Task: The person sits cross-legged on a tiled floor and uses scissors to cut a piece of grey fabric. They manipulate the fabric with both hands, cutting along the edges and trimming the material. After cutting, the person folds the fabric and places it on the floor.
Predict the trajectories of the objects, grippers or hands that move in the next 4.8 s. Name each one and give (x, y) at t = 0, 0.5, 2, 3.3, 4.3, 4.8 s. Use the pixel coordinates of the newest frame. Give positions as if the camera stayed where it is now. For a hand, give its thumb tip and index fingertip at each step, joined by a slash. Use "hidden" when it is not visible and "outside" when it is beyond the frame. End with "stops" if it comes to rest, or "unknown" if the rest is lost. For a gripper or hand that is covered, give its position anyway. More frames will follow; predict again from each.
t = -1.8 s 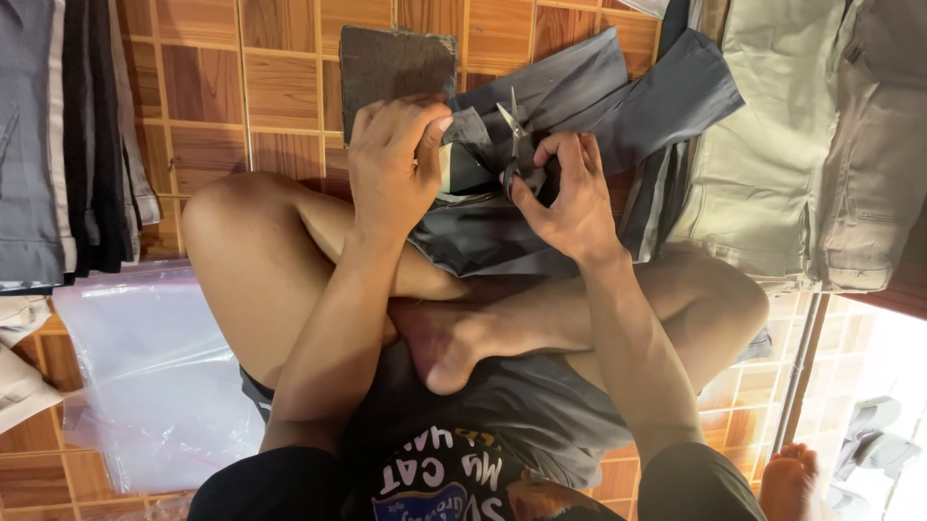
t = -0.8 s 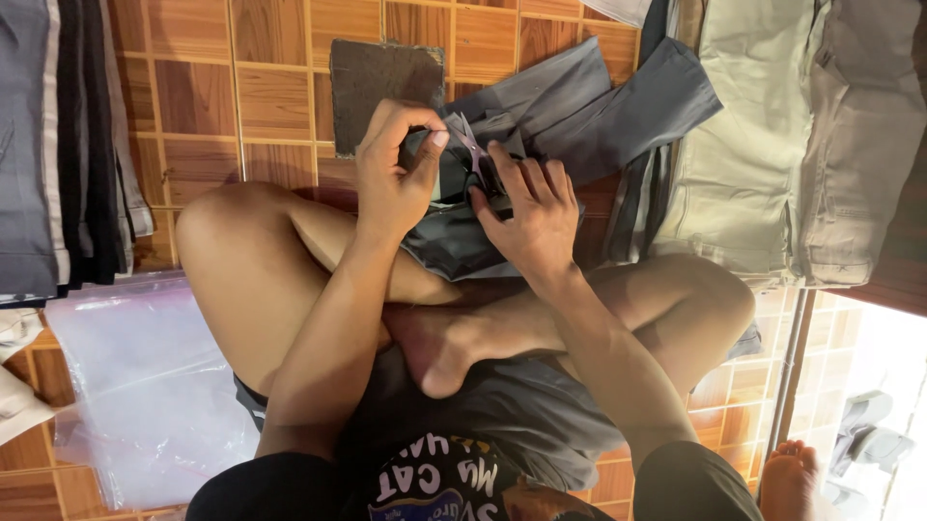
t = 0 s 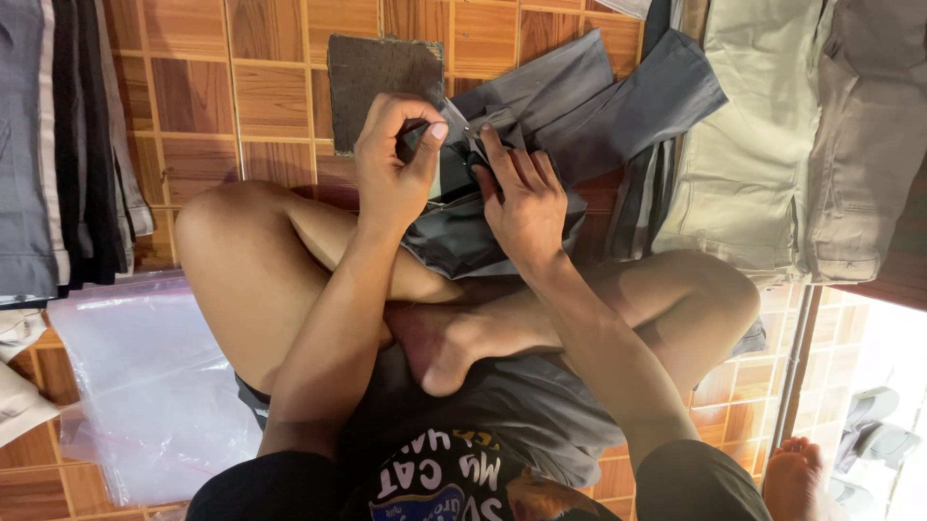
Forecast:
black-handled scissors: (474, 140) (462, 159) (515, 112) (506, 141) (514, 137) (532, 124)
left hand: (443, 122)/(441, 127) (423, 121)/(418, 126) (433, 141)/(426, 155) (472, 145)/(471, 179) (454, 141)/(467, 154) (461, 148)/(467, 170)
right hand: (481, 159)/(487, 129) (461, 196)/(490, 153) (480, 149)/(488, 142) (472, 155)/(505, 161) (487, 159)/(492, 147) (520, 154)/(529, 159)

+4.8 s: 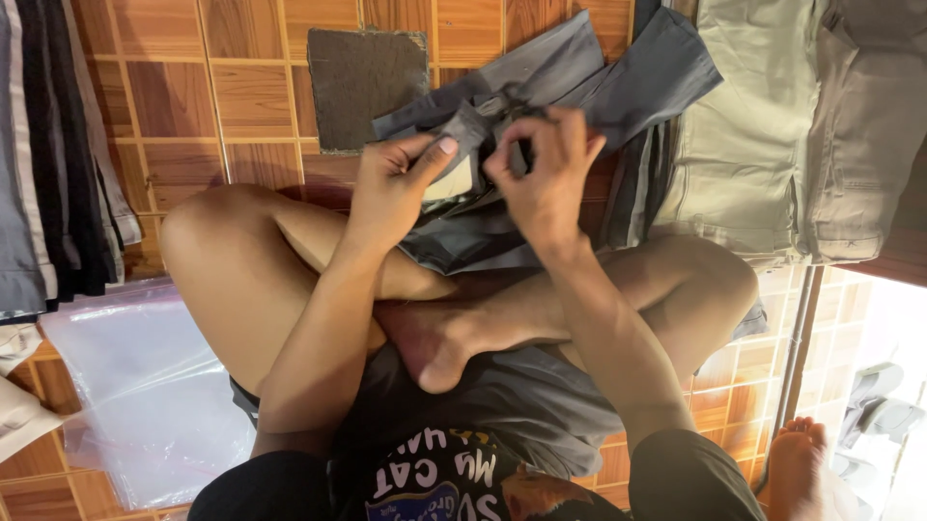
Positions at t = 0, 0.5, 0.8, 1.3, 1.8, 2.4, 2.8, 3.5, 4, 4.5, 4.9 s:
black-handled scissors: (519, 116) (504, 148) (485, 135) (504, 129) (545, 106) (598, 77) (631, 102) (599, 100) (535, 93) (560, 97) (509, 129)
grey trousers with cream lining: (519, 142) (519, 141) (518, 141) (521, 143) (530, 151) (536, 162) (529, 160) (524, 146) (518, 145) (520, 141) (529, 140)
left hand: (446, 144)/(454, 166) (429, 127)/(438, 169) (428, 119)/(431, 160) (445, 119)/(446, 152) (450, 161)/(449, 166) (456, 216)/(460, 185) (451, 176)/(451, 142) (477, 194)/(485, 158) (497, 201)/(487, 188) (465, 154)/(480, 149) (467, 156)/(472, 159)
right hand: (508, 147)/(517, 152) (470, 158)/(478, 134) (498, 137)/(499, 173) (509, 133)/(510, 174) (567, 128)/(568, 148) (611, 93)/(621, 143) (573, 144)/(571, 137) (560, 146)/(546, 139) (526, 141)/(517, 147) (565, 148)/(566, 82) (517, 152)/(524, 186)

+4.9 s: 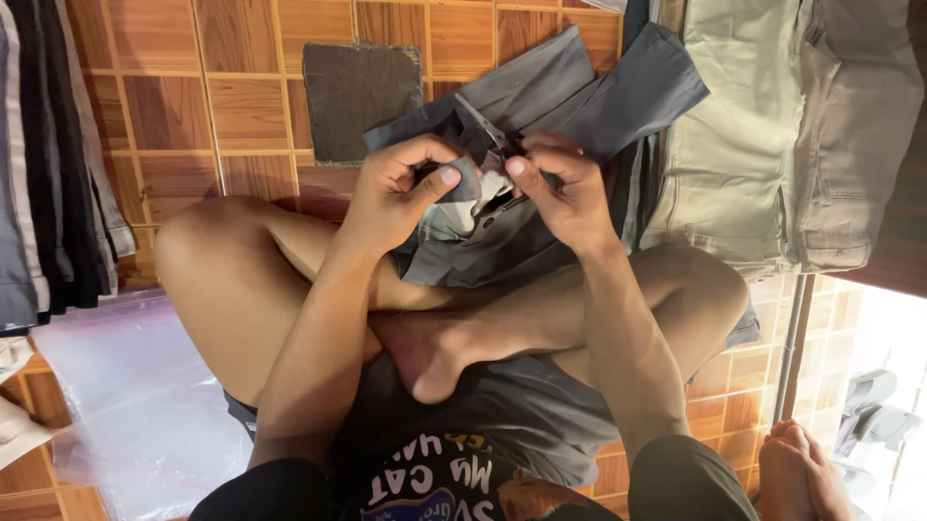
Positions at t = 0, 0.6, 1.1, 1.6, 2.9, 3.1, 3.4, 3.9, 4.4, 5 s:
black-handled scissors: (500, 140) (518, 178) (511, 191) (522, 177) (517, 170) (510, 175) (512, 171) (513, 169) (515, 164) (564, 120)
left hand: (457, 168)/(463, 170) (456, 172)/(463, 191) (461, 175)/(467, 202) (454, 171)/(463, 193) (463, 193)/(455, 184) (470, 209)/(464, 208) (470, 216)/(467, 213) (469, 223)/(476, 207) (472, 226)/(475, 204) (452, 167)/(457, 175)
right hand: (507, 163)/(515, 196) (538, 204)/(529, 155) (514, 216)/(513, 171) (523, 194)/(523, 157) (525, 187)/(535, 140) (522, 183)/(526, 140) (530, 175)/(519, 155) (528, 161)/(519, 155) (532, 179)/(531, 141) (560, 120)/(586, 134)

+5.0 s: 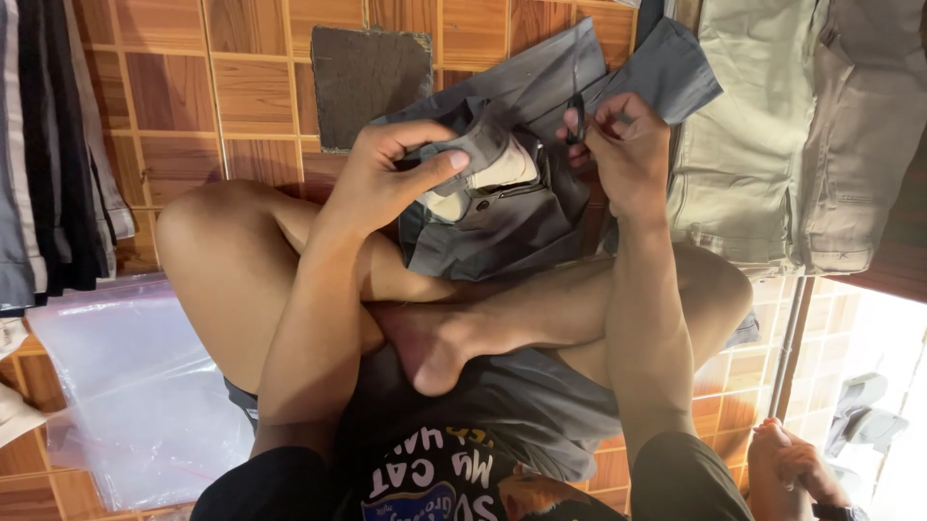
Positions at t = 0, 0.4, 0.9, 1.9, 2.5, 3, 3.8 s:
black-handled scissors: (577, 113) (588, 102) (504, 96) (640, 79) (644, 88) (554, 116) (515, 124)
grey trousers with cream lining: (521, 148) (523, 148) (525, 148) (531, 171) (509, 154) stops
left hand: (466, 156)/(470, 165) (438, 152)/(441, 164) (472, 183)/(481, 188) (447, 250)/(475, 170) (458, 149)/(445, 147) (464, 144)/(450, 145) (468, 140)/(463, 140)
right hand: (573, 113)/(599, 128) (593, 120)/(599, 116) (520, 147)/(487, 152) (668, 78)/(664, 139) (679, 114)/(650, 77) (485, 167)/(514, 146) (476, 168)/(488, 163)

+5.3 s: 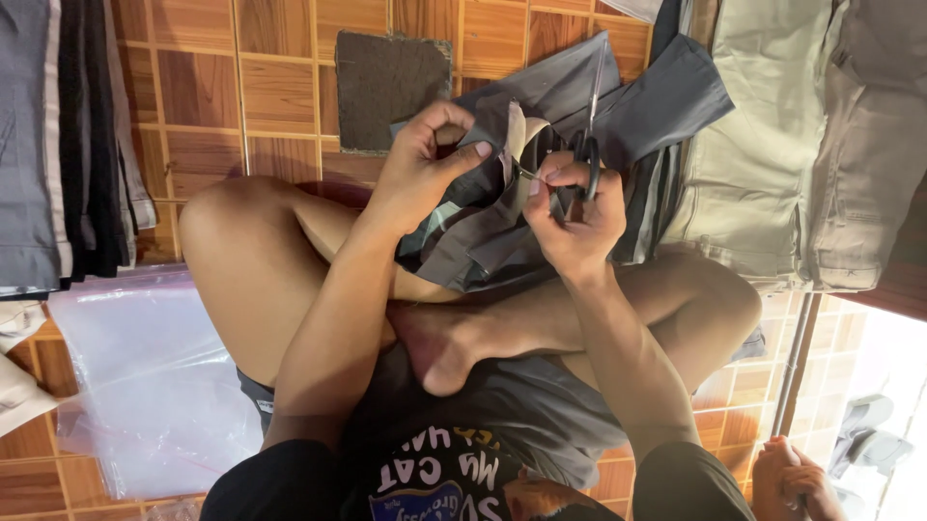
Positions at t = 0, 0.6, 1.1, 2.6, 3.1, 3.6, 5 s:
black-handled scissors: (591, 136) (655, 126) (590, 118) (585, 116) (541, 149) (552, 160) (515, 152)
grey trousers with cream lining: (521, 159) (525, 159) (541, 160) (533, 157) (534, 157) (533, 157) (545, 157)
left hand: (494, 144)/(478, 137) (483, 154)/(445, 161) (488, 175)/(456, 175) (490, 159)/(477, 161) (483, 140)/(458, 136) (488, 142)/(491, 143) (482, 124)/(482, 131)
right hand: (534, 176)/(552, 181) (608, 119)/(628, 118) (533, 144)/(550, 147) (597, 144)/(557, 167) (553, 174)/(571, 154) (549, 204)/(578, 142) (522, 191)/(539, 133)

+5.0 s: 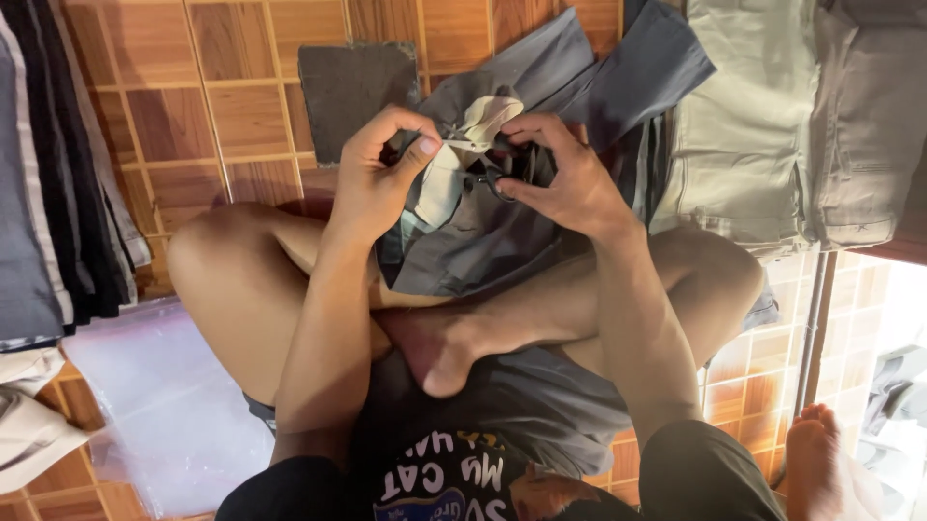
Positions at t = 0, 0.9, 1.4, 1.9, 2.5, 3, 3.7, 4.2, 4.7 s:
black-handled scissors: (484, 151) (547, 123) (542, 100) (532, 133) (540, 143) (529, 149) (528, 146) (604, 110) (566, 65)
left hand: (438, 131)/(440, 137) (448, 145)/(420, 105) (434, 146)/(439, 161) (457, 153)/(457, 173) (469, 167)/(420, 191) (477, 179)/(481, 181) (477, 183)/(413, 194) (469, 177)/(469, 168) (497, 212)/(489, 144)
right hand: (496, 189)/(505, 128) (556, 113)/(554, 111) (557, 111)/(534, 102) (546, 152)/(562, 114) (570, 159)/(573, 113) (559, 158)/(551, 107) (550, 136)/(543, 115) (598, 106)/(613, 127) (513, 118)/(510, 103)

